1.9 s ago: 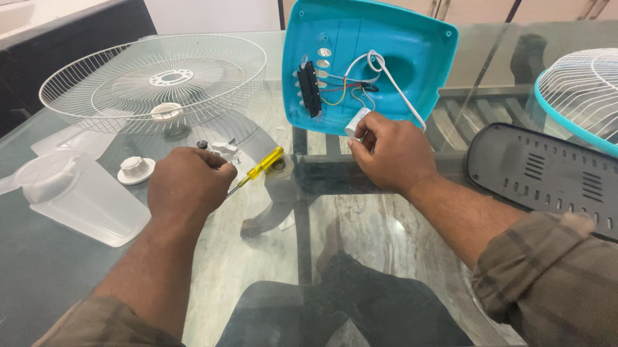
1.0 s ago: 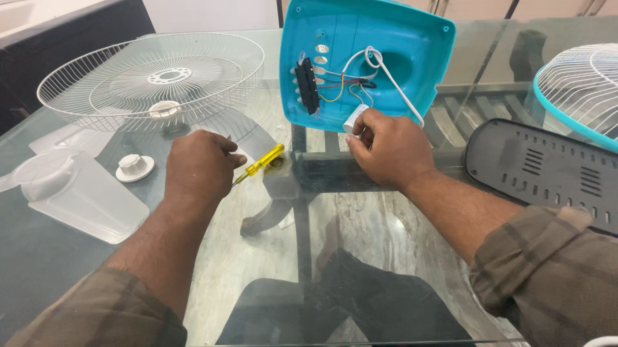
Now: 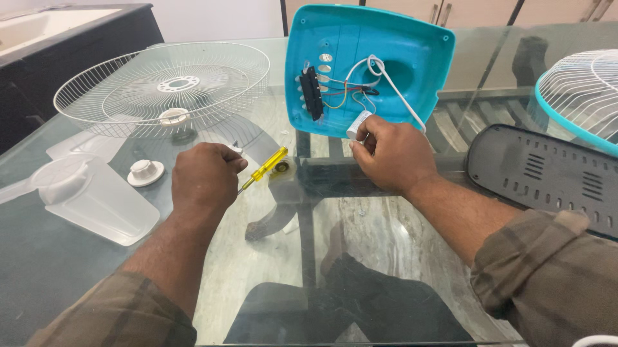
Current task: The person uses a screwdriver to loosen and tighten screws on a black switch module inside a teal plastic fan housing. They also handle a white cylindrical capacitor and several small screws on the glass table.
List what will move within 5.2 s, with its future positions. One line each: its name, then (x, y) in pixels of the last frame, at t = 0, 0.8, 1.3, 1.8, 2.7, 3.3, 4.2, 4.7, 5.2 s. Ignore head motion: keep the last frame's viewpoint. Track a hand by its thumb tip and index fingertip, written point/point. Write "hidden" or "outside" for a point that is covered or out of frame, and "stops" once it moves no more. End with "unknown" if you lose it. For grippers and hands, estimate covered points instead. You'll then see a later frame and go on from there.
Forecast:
yellow-handled screwdriver: (264, 170) (327, 191) (346, 165) (351, 165) (362, 166) stops
left hand: (242, 163)/(239, 162) (295, 176)/(293, 173) (279, 182)/(273, 167) (267, 184)/(254, 167) (264, 184)/(259, 182) (262, 189)/(258, 180) (260, 191)/(263, 182) (259, 188)/(259, 180) (260, 188)/(256, 171)
right hand: (355, 147)/(364, 143) (334, 203)/(329, 182) (355, 172)/(365, 169) (317, 165)/(317, 155) (279, 177)/(273, 171) (286, 173)/(282, 166) (287, 189)/(276, 186) (286, 189)/(276, 185) (291, 189)/(283, 170)

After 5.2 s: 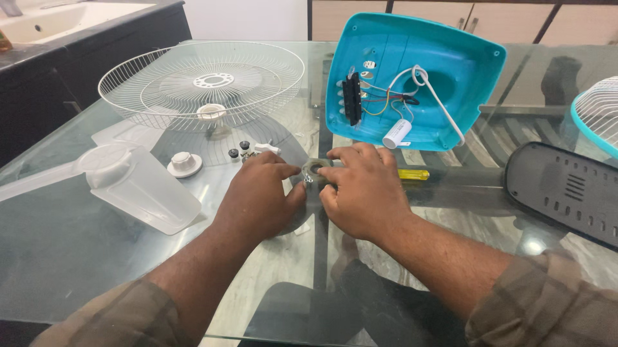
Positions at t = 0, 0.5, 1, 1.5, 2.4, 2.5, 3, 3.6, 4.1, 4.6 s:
bunch of small silver screws: (308, 178) (307, 178) hidden hidden (248, 189) stops
left hand: (301, 187)/(296, 170) (324, 184)/(295, 183) (327, 176)/(298, 178) (296, 175)/(282, 180) (257, 203)/(230, 182) (244, 207)/(223, 186) (244, 202)/(236, 195) (242, 205)/(237, 197) (243, 207)/(238, 204) (247, 209)/(242, 204)
right hand: (330, 190)/(323, 172) (344, 180)/(337, 168) (344, 180)/(339, 164) (345, 182)/(340, 165) (323, 197)/(316, 187) (313, 201)/(299, 186) (288, 208)/(260, 186) (287, 209)/(256, 191) (288, 207)/(261, 196) (288, 208)/(263, 195)

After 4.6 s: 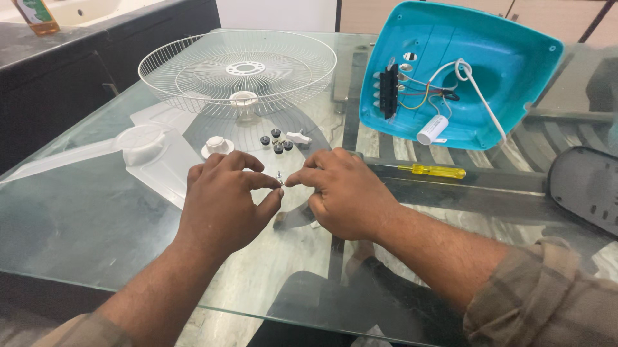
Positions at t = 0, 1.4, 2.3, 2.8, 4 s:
yellow-handled screwdriver: (425, 170) (425, 170) (419, 155) (518, 105) (543, 122)
left hand: (278, 196)/(273, 191) (282, 198)/(274, 191) (343, 179)/(336, 168) (382, 113)/(341, 65) (396, 140)/(347, 88)
right hand: (319, 198)/(293, 183) (323, 199)/(301, 182) (446, 164)/(447, 158) (522, 117)/(542, 107) (537, 130)/(521, 140)

